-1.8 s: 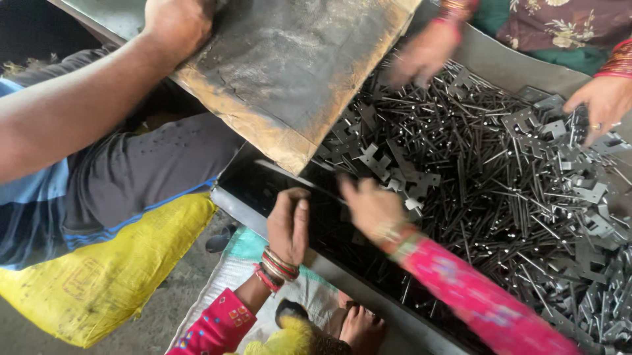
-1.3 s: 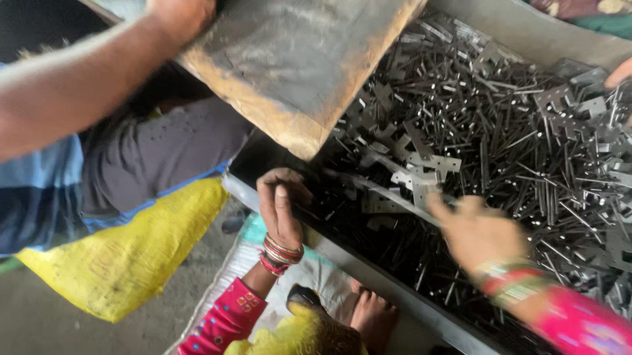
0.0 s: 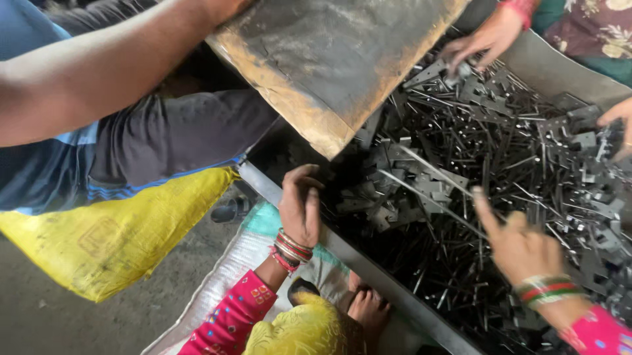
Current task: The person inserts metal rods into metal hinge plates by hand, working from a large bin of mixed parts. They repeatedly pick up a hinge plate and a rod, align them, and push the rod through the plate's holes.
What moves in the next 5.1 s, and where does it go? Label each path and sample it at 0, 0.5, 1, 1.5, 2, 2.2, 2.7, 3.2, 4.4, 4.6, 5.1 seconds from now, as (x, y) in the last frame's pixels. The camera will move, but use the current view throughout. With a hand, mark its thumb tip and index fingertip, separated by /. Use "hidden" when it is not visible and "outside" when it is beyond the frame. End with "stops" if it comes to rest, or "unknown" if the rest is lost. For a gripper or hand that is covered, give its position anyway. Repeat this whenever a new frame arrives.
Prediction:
two-pronged metal hook tool: (439, 192) (365, 204) (398, 194) (435, 183) (477, 172) (416, 165) (449, 242) (466, 264) (452, 276) (456, 281) (457, 270)
notched steel hinge plate: hidden hidden hidden hidden hidden hidden hidden hidden (363, 189) (432, 195) (432, 222)
left hand: (311, 191)/(309, 170) (349, 232)/(359, 182) (388, 201)/(378, 171) (488, 225)/(493, 194) (516, 211)/(531, 188) (453, 213)/(468, 189) (501, 300)/(507, 252) (325, 158)/(326, 153) (375, 194)/(381, 182) (376, 211)/(391, 182) (304, 199)/(310, 194)
right hand: (512, 232)/(479, 197) (396, 210)/(387, 184) (404, 206)/(393, 183) (516, 232)/(499, 198) (548, 236)/(552, 204) (490, 228)/(489, 199) (518, 295)/(511, 264) (492, 327)/(505, 308) (474, 325)/(486, 321) (477, 326)/(493, 321) (478, 320)/(495, 324)

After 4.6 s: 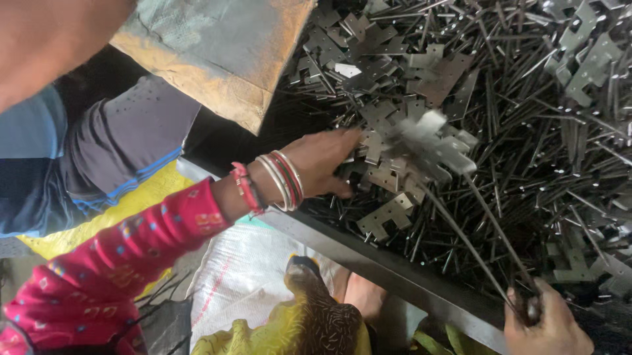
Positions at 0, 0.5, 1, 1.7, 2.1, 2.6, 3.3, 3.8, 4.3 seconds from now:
two-pronged metal hook tool: (484, 242) (484, 227) (486, 231) (488, 229) (540, 218) (499, 223) (509, 220) (492, 239) (494, 249)
notched steel hinge plate: (434, 143) (443, 175) (443, 175) (443, 175) hidden hidden hidden hidden hidden
bunch of steel hinge plates: hidden hidden hidden (328, 177) (457, 188) (480, 199) stops
notched steel hinge plate: hidden hidden hidden hidden hidden hidden hidden (420, 155) (441, 147)
left hand: (339, 189)/(352, 149) (285, 185)/(291, 178) (288, 188)/(297, 181) (308, 175)/(326, 161) (334, 179)/(336, 167) (318, 184)/(323, 177) (305, 160)/(298, 144) (338, 187)/(342, 166) (300, 192)/(302, 193)
right hand: (517, 295)/(538, 287) (518, 287)/(542, 290) (514, 291)/(539, 288) (515, 292)/(545, 291) (530, 292)/(557, 295) (516, 287)/(548, 290) (528, 296)/(556, 301) (512, 310)/(545, 308) (509, 317)/(543, 315)

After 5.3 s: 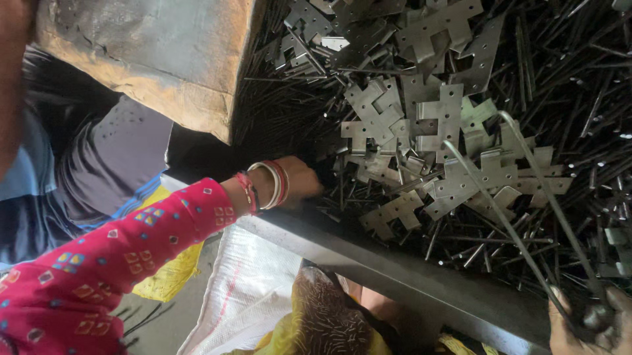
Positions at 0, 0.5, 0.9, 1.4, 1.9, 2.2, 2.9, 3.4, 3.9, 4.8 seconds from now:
two-pronged metal hook tool: (528, 217) (530, 219) (522, 218) (522, 213) (528, 211) (528, 213) (514, 207) (526, 199) (514, 216) (520, 222)
notched steel hinge plate: hidden hidden hidden hidden hidden hidden hidden (482, 74) (553, 98) (553, 98)
left hand: (298, 197)/(303, 191) (303, 196)/(317, 185) (299, 199)/(305, 191) (299, 207)/(304, 192) (299, 205)/(305, 189) (303, 204)/(307, 186) (299, 199)/(301, 190) (405, 107)/(399, 71) (289, 193)/(287, 183) (268, 168)/(267, 165)
right hand: (555, 299)/(600, 297) (556, 296)/(597, 299) (554, 295)/(590, 295) (555, 286)/(596, 287) (548, 282)/(594, 284) (552, 287)/(600, 284) (543, 275)/(583, 271) (557, 299)/(591, 286) (538, 295)/(555, 286) (534, 292)/(566, 287)

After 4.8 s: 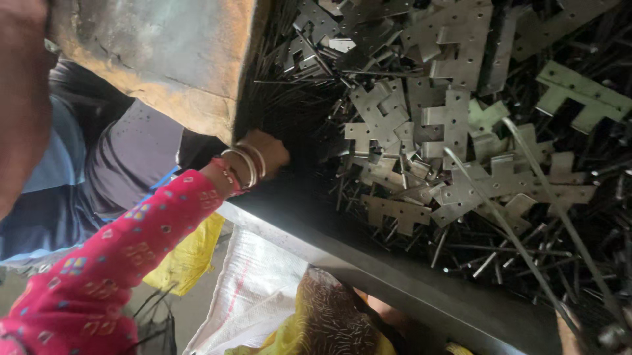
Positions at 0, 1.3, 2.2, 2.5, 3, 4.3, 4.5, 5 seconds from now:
two-pronged metal hook tool: (533, 227) outside outside outside outside (565, 245) (562, 246) (599, 258)
left hand: (272, 168)/(272, 164) (600, 238)/outside (531, 187)/(615, 155) outside (603, 246)/outside (585, 254)/outside (593, 251)/outside (549, 234)/(606, 229)
right hand: (547, 300)/(582, 295) outside outside outside outside (621, 333)/outside (626, 340)/outside (611, 345)/outside

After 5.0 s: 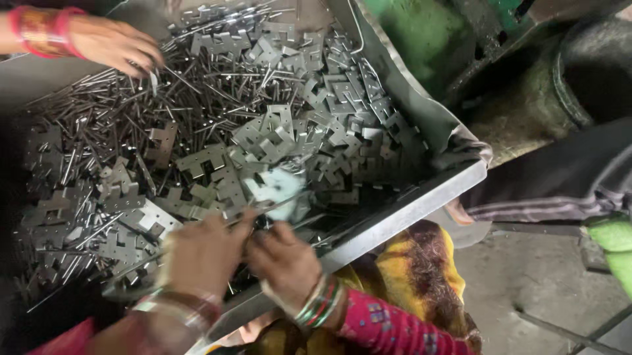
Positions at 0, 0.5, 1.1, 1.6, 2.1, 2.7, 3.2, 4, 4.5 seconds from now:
two-pronged metal hook tool: (222, 232) (180, 194) (343, 144) (332, 140) stops
notched steel hinge plate: hidden hidden hidden hidden (222, 228) (106, 284) (136, 270) outside outside
notched steel hinge plate: hidden hidden hidden hidden (145, 210) (126, 235) (63, 295) outside outside
left hand: (216, 237)/(242, 209) (140, 246)/(152, 201) (281, 167)/(264, 124) (124, 252)/(121, 239) (213, 233)/(192, 218) (122, 240)/(130, 231) (70, 284)/(87, 262) outside outside
right hand: (258, 263)/(247, 249) (178, 255)/(165, 237) (311, 213)/(314, 203) (285, 231)/(291, 221) (290, 200)/(293, 192) (213, 239)/(196, 230) (218, 236)/(209, 223) (232, 241)/(236, 220) (257, 197)/(259, 191)

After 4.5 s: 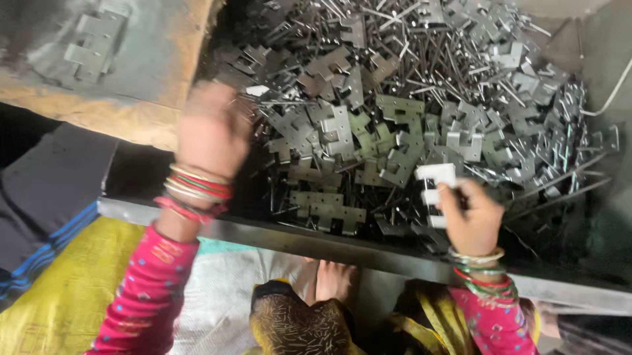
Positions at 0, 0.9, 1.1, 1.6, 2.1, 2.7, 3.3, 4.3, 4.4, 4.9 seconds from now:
notched steel hinge plate: (436, 192) (360, 185) (440, 180) (356, 178) (84, 48) stops
notched steel hinge plate: hidden (326, 187) (309, 165) (346, 170) (103, 50) stops
thin steel rod: hidden hidden (393, 184) (256, 119) (117, 53) hidden hidden hidden hidden hidden
notched steel hinge plate: hidden hidden hidden hidden (392, 167) (444, 181) (416, 179) (417, 194) (413, 194) (381, 173)
thin steel rod: hidden hidden hidden hidden hidden hidden (383, 200) (401, 187) (401, 192) hidden
left hand: (238, 122)/(234, 112) (317, 189)/(319, 182) (305, 159)/(310, 156) (337, 186)/(338, 157) (54, 46)/(17, 9) (325, 206)/(332, 194) (322, 206)/(329, 197) (317, 151)/(325, 158) (297, 141)/(319, 149) (332, 188)/(334, 168)
right hand: (446, 190)/(446, 187) (362, 201)/(369, 190) (421, 184)/(425, 180) (357, 196)/(353, 183) (391, 192)/(391, 176) (432, 174)/(420, 164) (399, 179)/(401, 175) (396, 181)/(388, 175) (399, 185)/(389, 177) (382, 183)/(384, 160)

